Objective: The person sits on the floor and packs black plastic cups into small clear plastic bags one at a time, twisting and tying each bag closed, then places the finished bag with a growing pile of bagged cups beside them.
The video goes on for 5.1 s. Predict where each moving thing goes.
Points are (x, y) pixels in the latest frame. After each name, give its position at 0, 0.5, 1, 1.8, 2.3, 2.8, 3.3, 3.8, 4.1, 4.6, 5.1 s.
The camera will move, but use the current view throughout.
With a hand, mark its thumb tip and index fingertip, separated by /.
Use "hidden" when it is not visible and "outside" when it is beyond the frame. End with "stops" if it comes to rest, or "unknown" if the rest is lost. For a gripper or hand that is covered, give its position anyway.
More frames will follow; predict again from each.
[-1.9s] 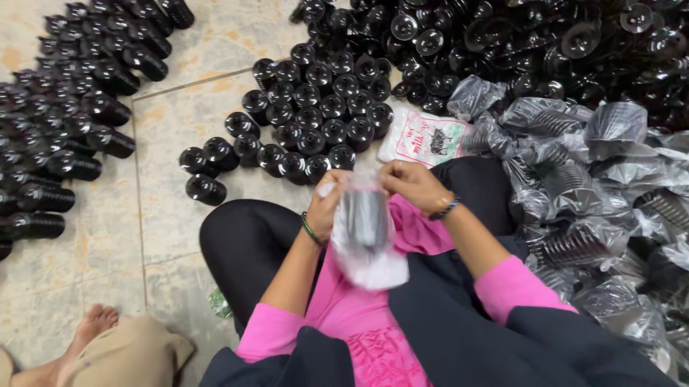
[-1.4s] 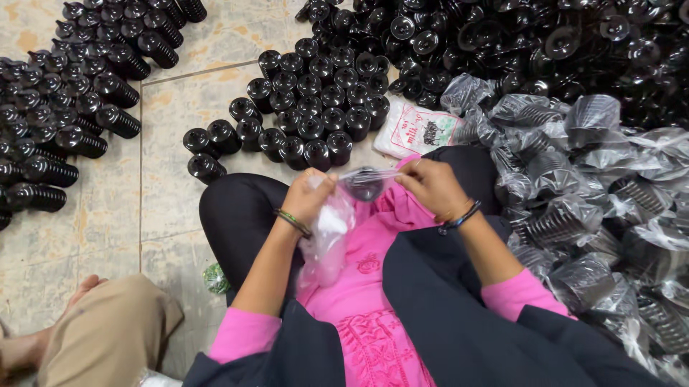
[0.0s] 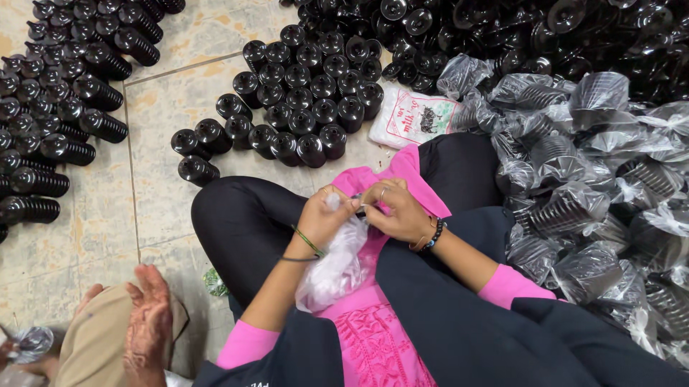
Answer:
stack of black plastic cups: (363, 207) (372, 203) (365, 187) (366, 202) (355, 194) (360, 197) (361, 210) (362, 194) (365, 191) (642, 228) (618, 252)
small clear plastic bag: (361, 204) (370, 199) (366, 185) (366, 200) (355, 192) (359, 194) (361, 207) (361, 191) (365, 191) (638, 223) (613, 250)
bunch of clear plastic bags: (334, 263) (329, 251) (335, 246) (346, 247) (343, 245) (350, 245) (346, 250) (337, 252) (337, 247) (315, 236) (327, 219)
left hand: (357, 201)/(349, 203) (356, 193)/(352, 197) (347, 184)/(338, 190) (366, 198)/(359, 196) (351, 189)/(344, 193) (355, 193)/(350, 197) (358, 207)/(357, 203) (354, 193)/(354, 196) (347, 187)/(338, 191) (314, 166)/(323, 174) (327, 169)/(327, 162)
right hand: (367, 210)/(367, 207) (371, 195)/(371, 183) (389, 179)/(393, 177) (373, 200)/(369, 189) (366, 201)/(368, 192) (365, 199)/(369, 195) (368, 200)/(369, 198) (361, 200)/(363, 192) (381, 182)/(385, 180) (621, 175)/(639, 171) (335, 160)/(332, 141)

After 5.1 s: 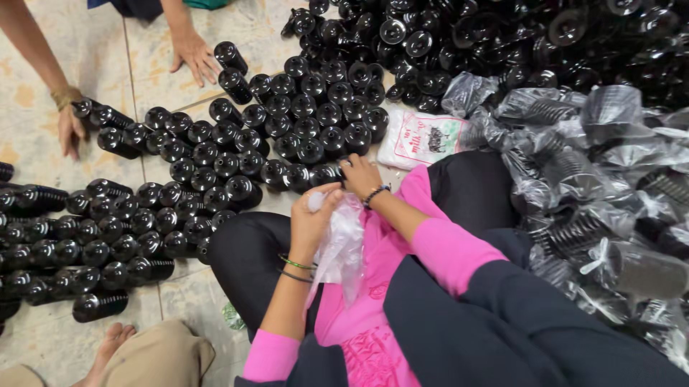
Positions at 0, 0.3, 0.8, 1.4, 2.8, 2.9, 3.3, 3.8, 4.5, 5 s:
stack of black plastic cups: (342, 172) (354, 177) (354, 177) (354, 177) (362, 182) (360, 183) (361, 247) (374, 190) (390, 253) (387, 241)
small clear plastic bag: hidden hidden (357, 231) (383, 245) (361, 182) (358, 183) (363, 240) (377, 194) (385, 244) (382, 234)
bunch of clear plastic bags: (340, 245) (347, 240) (351, 254) (323, 294) (381, 223) (380, 223) (375, 277) (342, 257) (354, 304) (356, 301)
left hand: (338, 195)/(337, 188) (349, 191)/(349, 182) (352, 193)/(351, 203) (342, 236)/(343, 243) (347, 180)/(346, 174) (348, 175)/(348, 172) (349, 220)/(351, 221) (359, 210)/(350, 216) (387, 237)/(377, 236) (379, 236)/(366, 244)
right hand: (345, 181)/(340, 163) (364, 172)/(356, 172) (367, 195)/(366, 200) (397, 225)/(393, 227) (365, 182)/(367, 168) (368, 174)/(366, 161) (380, 217)/(379, 221) (415, 205)/(417, 200) (390, 229)/(388, 222) (387, 236)/(389, 234)

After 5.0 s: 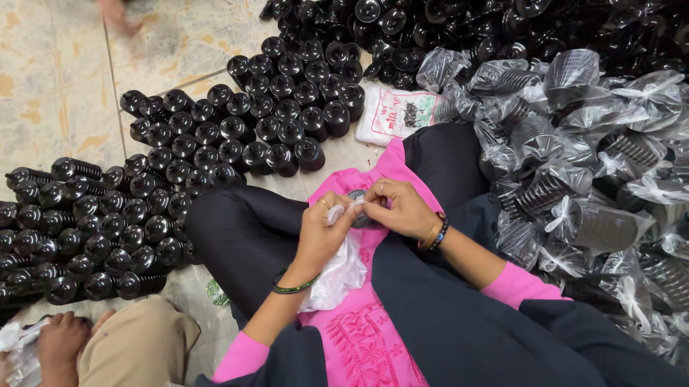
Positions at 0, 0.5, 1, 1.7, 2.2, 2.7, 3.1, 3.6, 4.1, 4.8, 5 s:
stack of black plastic cups: (360, 210) (363, 222) (360, 216) (362, 203) (362, 195) (367, 219) (364, 166) (353, 208) (375, 201) (369, 186) (403, 180)
small clear plastic bag: (358, 206) (362, 218) (359, 212) (362, 202) (362, 193) (365, 214) (365, 166) (351, 204) (374, 199) (368, 184) (404, 178)
bunch of clear plastic bags: (335, 271) (334, 276) (331, 264) (340, 263) (329, 252) (336, 231) (317, 199) (322, 225) (340, 247) (330, 247) (328, 250)
left hand: (356, 208)/(343, 217) (359, 212)/(351, 208) (351, 205)/(345, 205) (351, 194)/(345, 200) (357, 188)/(354, 194) (355, 186)/(347, 189) (358, 168)/(352, 164) (344, 190)/(340, 191) (366, 201)/(361, 199) (355, 188)/(346, 188) (354, 190)/(346, 194)
right hand: (364, 208)/(366, 206) (368, 211)/(368, 211) (369, 207)/(368, 198) (377, 193)/(381, 190) (379, 208)/(378, 200) (362, 191)/(359, 182) (368, 174)/(374, 176) (352, 194)/(356, 192) (377, 203)/(382, 198) (383, 188)/(389, 185) (429, 179)/(425, 171)

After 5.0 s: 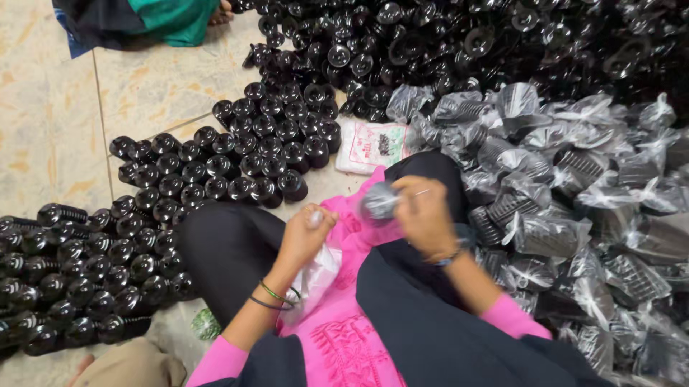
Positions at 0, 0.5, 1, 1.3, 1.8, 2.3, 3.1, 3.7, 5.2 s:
stack of black plastic cups: (379, 203) (396, 145) (410, 96) stops
small clear plastic bag: (380, 201) (397, 142) (410, 92) stops
stack of black plastic cups: hidden hidden hidden (353, 117) (343, 149) (344, 178) (344, 178) (344, 178) (335, 192)
small clear plastic bag: hidden hidden hidden hidden hidden hidden (339, 233) (359, 243) (337, 194)
bunch of clear plastic bags: (313, 277) (326, 248) (336, 254) (345, 253) (344, 236) (334, 228) (332, 261) (329, 275) (331, 240)
white printed packet of bags: (375, 146) (375, 146) (402, 143) (398, 137) (389, 135) stops
left hand: (335, 216)/(328, 221) (341, 193)/(345, 202) (336, 207)/(340, 212) (337, 204)/(342, 206) (344, 186)/(339, 168) (326, 174)/(333, 175) (328, 192)/(327, 191) (333, 220)/(329, 238) (327, 170)/(331, 168)
right hand: (402, 200)/(398, 193) (501, 159)/(506, 156) (356, 154)/(366, 135) (356, 154)/(365, 122) (345, 168)/(348, 142) (352, 175)/(360, 159) (348, 193)/(347, 194) (363, 199)/(364, 207) (353, 173)/(350, 174)

